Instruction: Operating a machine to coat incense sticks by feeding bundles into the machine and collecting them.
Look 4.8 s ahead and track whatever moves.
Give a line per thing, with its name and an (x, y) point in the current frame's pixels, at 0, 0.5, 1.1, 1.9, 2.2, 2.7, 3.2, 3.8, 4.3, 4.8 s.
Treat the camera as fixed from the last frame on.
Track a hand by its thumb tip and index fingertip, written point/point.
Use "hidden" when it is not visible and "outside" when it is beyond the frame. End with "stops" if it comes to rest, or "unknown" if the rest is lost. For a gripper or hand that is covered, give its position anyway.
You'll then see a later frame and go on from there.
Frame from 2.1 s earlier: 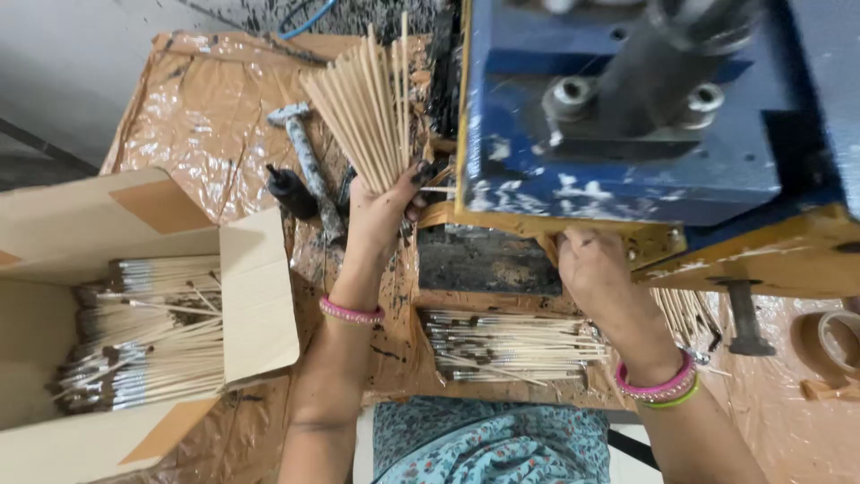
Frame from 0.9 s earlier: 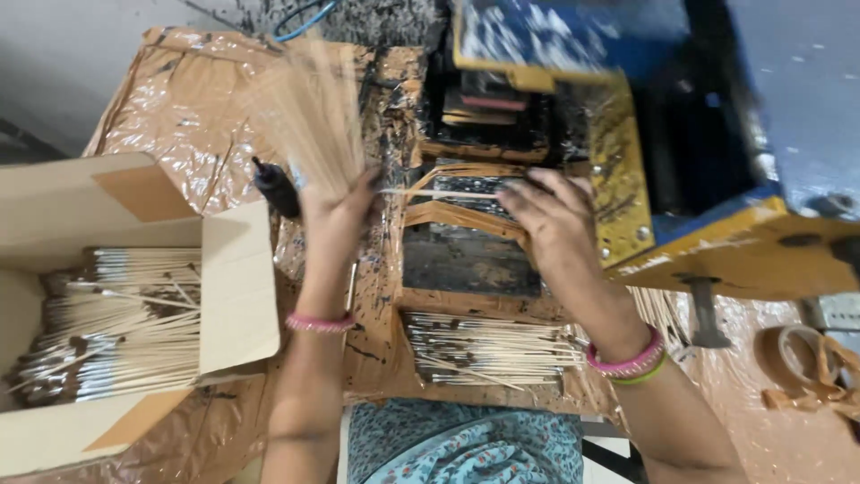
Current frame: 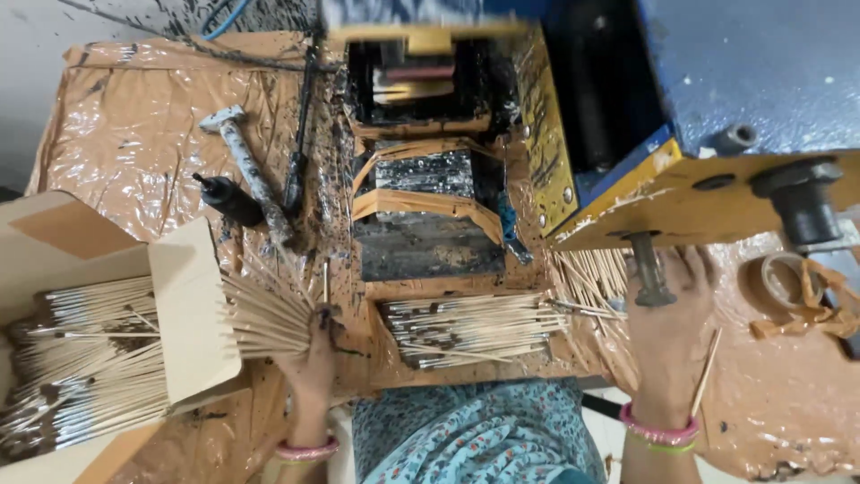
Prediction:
bundle of wooden-handled brushes: (269, 320) (268, 188) (311, 121) (369, 267) (269, 121) (302, 131) (279, 264) (287, 110) (310, 185) (274, 314)
thin wooden-handled brush: hidden (417, 226) (382, 179) hidden hidden hidden hidden hidden hidden hidden
thin wooden-handled brush: hidden hidden hidden (462, 282) (411, 161) (372, 178) hidden hidden hidden hidden
thin wooden-handled brush: hidden hidden hidden hidden hidden hidden (364, 240) (423, 163) (433, 173) hidden
left hand: (319, 317)/(321, 308) (329, 217)/(335, 208) (362, 163)/(373, 157) (369, 300)/(359, 300) (332, 154)/(339, 149) (353, 166)/(360, 155) (348, 282)/(350, 273) (347, 153)/(355, 154) (357, 200)/(360, 211) (348, 298)/(350, 295)
right hand: (638, 267)/(657, 250) (480, 239)/(459, 225) (521, 198)/(508, 196) (512, 282)/(500, 264) (480, 181)/(453, 156) (510, 190)/(495, 180) (591, 258)/(615, 237) (485, 195)/(466, 163) (520, 190)/(511, 174) (550, 278)/(570, 245)

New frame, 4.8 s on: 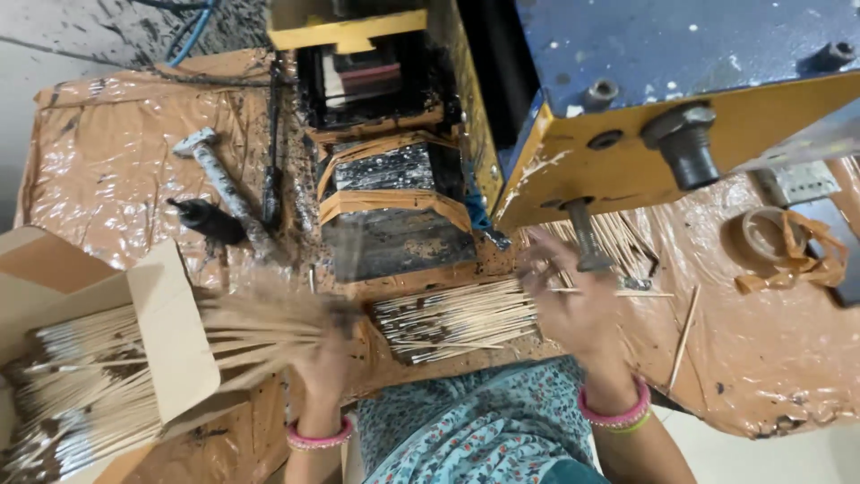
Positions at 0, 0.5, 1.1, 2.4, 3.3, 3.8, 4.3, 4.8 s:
bundle of wooden-handled brushes: (262, 333) (236, 147) (250, 189) (266, 141) (214, 209) (268, 131) (210, 267) (283, 223)
thin wooden-handled brush: (347, 255) (380, 177) (387, 184) hidden hidden hidden hidden hidden
thin wooden-handled brush: hidden hidden hidden hidden (378, 232) (345, 175) hidden hidden
left hand: (334, 311)/(336, 308) (305, 176)/(315, 172) (300, 211)/(301, 206) (323, 174)/(330, 167) (280, 235)/(281, 224) (322, 169)/(331, 157) (286, 267)/(284, 265) (331, 268)/(332, 247)
right hand: (525, 275)/(540, 241) (452, 180)/(427, 174) (483, 192)/(465, 180) (489, 193)/(478, 188) (447, 237)/(427, 222) (470, 192)/(451, 168) (611, 237)/(615, 227) (484, 233)/(466, 223)

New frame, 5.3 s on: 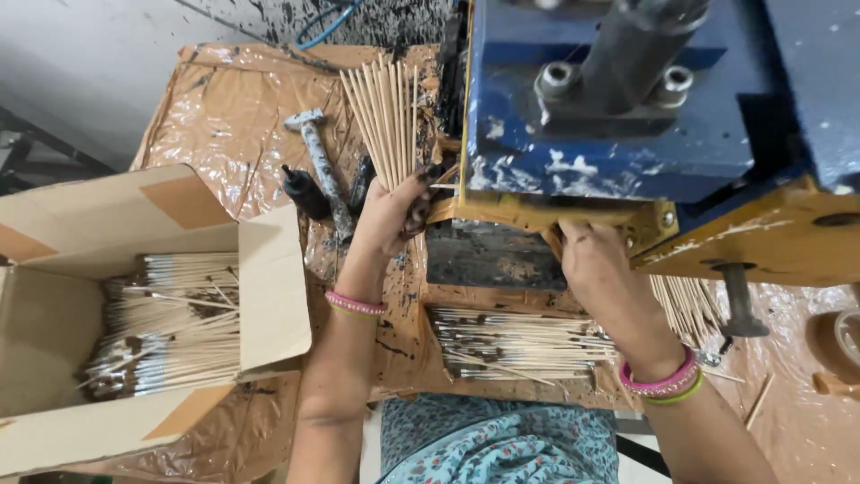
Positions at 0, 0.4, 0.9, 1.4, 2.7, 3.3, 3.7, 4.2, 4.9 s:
bundle of wooden-handled brushes: (384, 132) (360, 271) (425, 326) (374, 125) (313, 156) (368, 126) (328, 279) (365, 217) (355, 136)
thin wooden-handled brush: hidden hidden (527, 313) (483, 192) hidden hidden hidden hidden hidden
thin wooden-handled brush: hidden hidden hidden hidden (443, 206) (488, 182) hidden hidden hidden
thin wooden-handled brush: hidden hidden hidden hidden hidden hidden hidden (482, 253) (433, 183)
left hand: (424, 176)/(423, 186) (395, 296)/(396, 280) (419, 316)/(424, 309) (415, 172)/(427, 167) (367, 188)/(375, 190) (411, 163)/(421, 173) (372, 296)/(375, 290) (394, 248)/(403, 236) (408, 176)/(412, 182)
right hand: (570, 224)/(553, 212) (648, 274)/(644, 257) (560, 330)/(558, 304) (565, 204)/(537, 189) (517, 217)/(500, 205) (564, 209)/(549, 190) (702, 314)/(738, 292) (552, 262)/(545, 244) (554, 206)/(551, 198)

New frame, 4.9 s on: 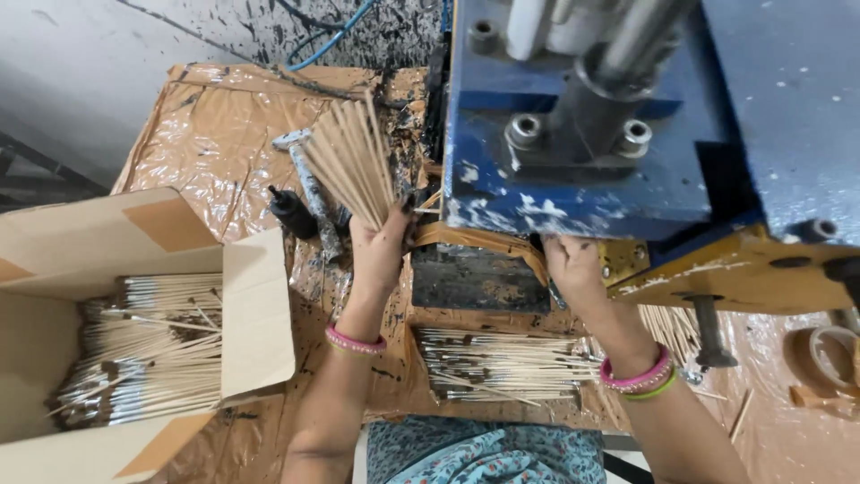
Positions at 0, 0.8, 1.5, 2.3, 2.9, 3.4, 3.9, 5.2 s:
bundle of wooden-handled brushes: (355, 168) (373, 164) (355, 218) (339, 199) (358, 176) (360, 331) (335, 166) (437, 317)
thin wooden-handled brush: (430, 211) (484, 212) (497, 238) hidden hidden hidden hidden hidden
thin wooden-handled brush: hidden hidden hidden (463, 240) (426, 214) hidden hidden hidden
thin wooden-handled brush: hidden hidden hidden hidden hidden (447, 305) (445, 218) hidden
left hand: (406, 206)/(410, 211) (412, 209)/(415, 210) (403, 248)/(409, 223) (390, 234)/(388, 252) (402, 211)/(404, 222) (408, 334)/(411, 330) (369, 205)/(376, 218) (430, 344)/(433, 341)
right hand: (547, 232)/(544, 224) (549, 243)/(540, 212) (581, 263)/(574, 245) (540, 240)/(509, 238) (550, 239)/(543, 245) (643, 355)/(675, 331) (519, 236)/(499, 220) (551, 325)/(548, 313)

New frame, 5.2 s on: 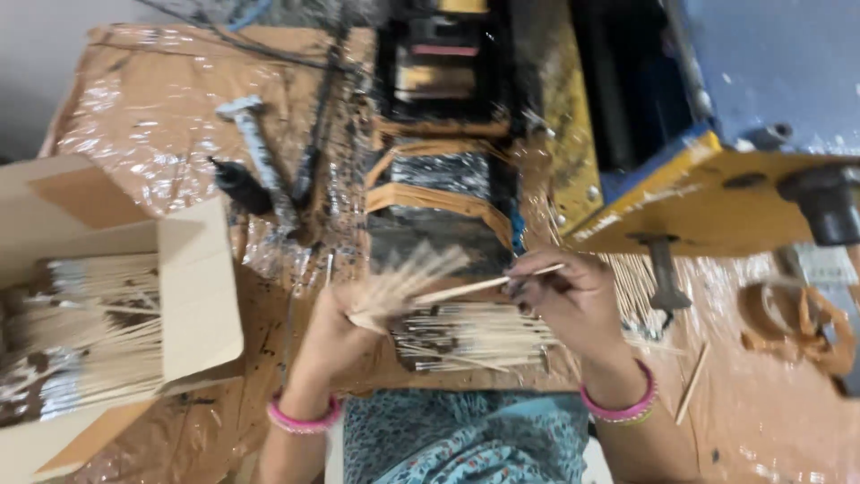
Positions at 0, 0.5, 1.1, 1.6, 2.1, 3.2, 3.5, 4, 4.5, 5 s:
bundle of wooden-handled brushes: (400, 285) (313, 104) (230, 268) (347, 225) (306, 110) (292, 192) (300, 107) (283, 192) (418, 341) (288, 89)
thin wooden-handled brush: (481, 285) (434, 162) hidden hidden hidden hidden hidden hidden hidden hidden
thin wooden-handled brush: hidden hidden hidden (475, 262) (390, 161) hidden hidden hidden hidden hidden
thin wooden-handled brush: hidden hidden hidden hidden hidden (428, 230) (424, 165) (465, 188) hidden hidden
thin wooden-handled brush: hidden hidden hidden hidden hidden hidden hidden hidden (480, 314) (409, 153)
left hand: (393, 314)/(396, 310) (363, 155)/(363, 158) (279, 269)/(284, 261) (373, 259)/(384, 233) (358, 155)/(362, 164) (333, 223)/(338, 224) (346, 156)/(350, 161) (341, 202)/(347, 182) (407, 345)/(389, 344) (342, 143)/(347, 151)
right hand: (516, 288)/(513, 275) (511, 192)/(489, 166) (648, 283)/(663, 265) (533, 271)/(526, 256) (505, 200)/(493, 175) (510, 245)/(489, 230) (505, 185)/(478, 165) (562, 223)/(554, 204) (494, 318)/(486, 283) (491, 163)/(464, 154)

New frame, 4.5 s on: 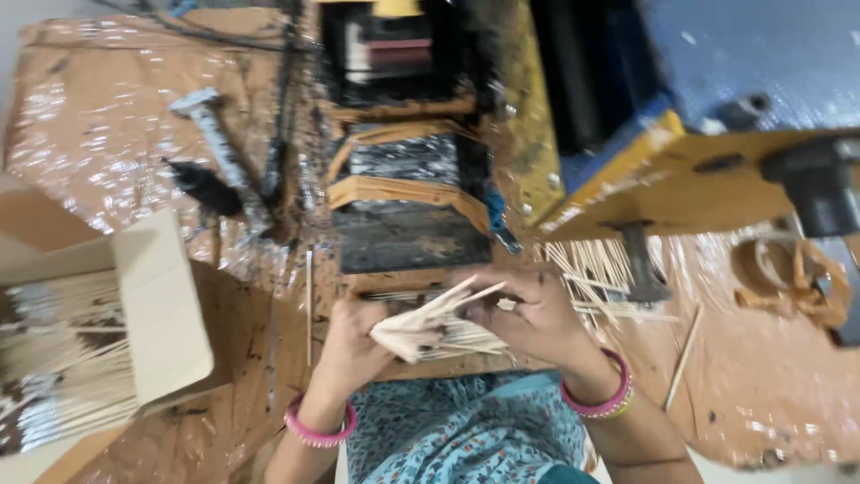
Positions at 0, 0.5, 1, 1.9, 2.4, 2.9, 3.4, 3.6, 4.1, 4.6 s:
bundle of wooden-handled brushes: (410, 329) (235, 82) (304, 200) (222, 108) (262, 119) (283, 317) (217, 127) (243, 100) (241, 172) (388, 281)
thin wooden-handled brush: (468, 298) (374, 140) (416, 181) hidden hidden hidden hidden hidden hidden hidden
thin wooden-handled brush: hidden hidden hidden (375, 147) (402, 153) hidden hidden hidden hidden hidden
thin wooden-handled brush: hidden hidden hidden hidden hidden (360, 262) (375, 169) (388, 150) (443, 161) hidden
left hand: (399, 334)/(380, 336) (302, 135)/(309, 143) (340, 230)/(352, 223) (291, 149)/(303, 162) (321, 158)/(327, 166) (337, 302)/(342, 300) (287, 162)/(299, 172) (306, 147)/(310, 146) (299, 194)/(308, 172) (395, 304)/(408, 284)
right hand: (481, 304)/(468, 270) (462, 143)/(431, 137) (507, 191)/(498, 172) (466, 162)/(432, 147) (485, 167)/(472, 151) (580, 261)/(578, 246) (467, 176)/(442, 163) (469, 161)/(445, 137) (526, 191)/(542, 177) (468, 296)/(458, 254)

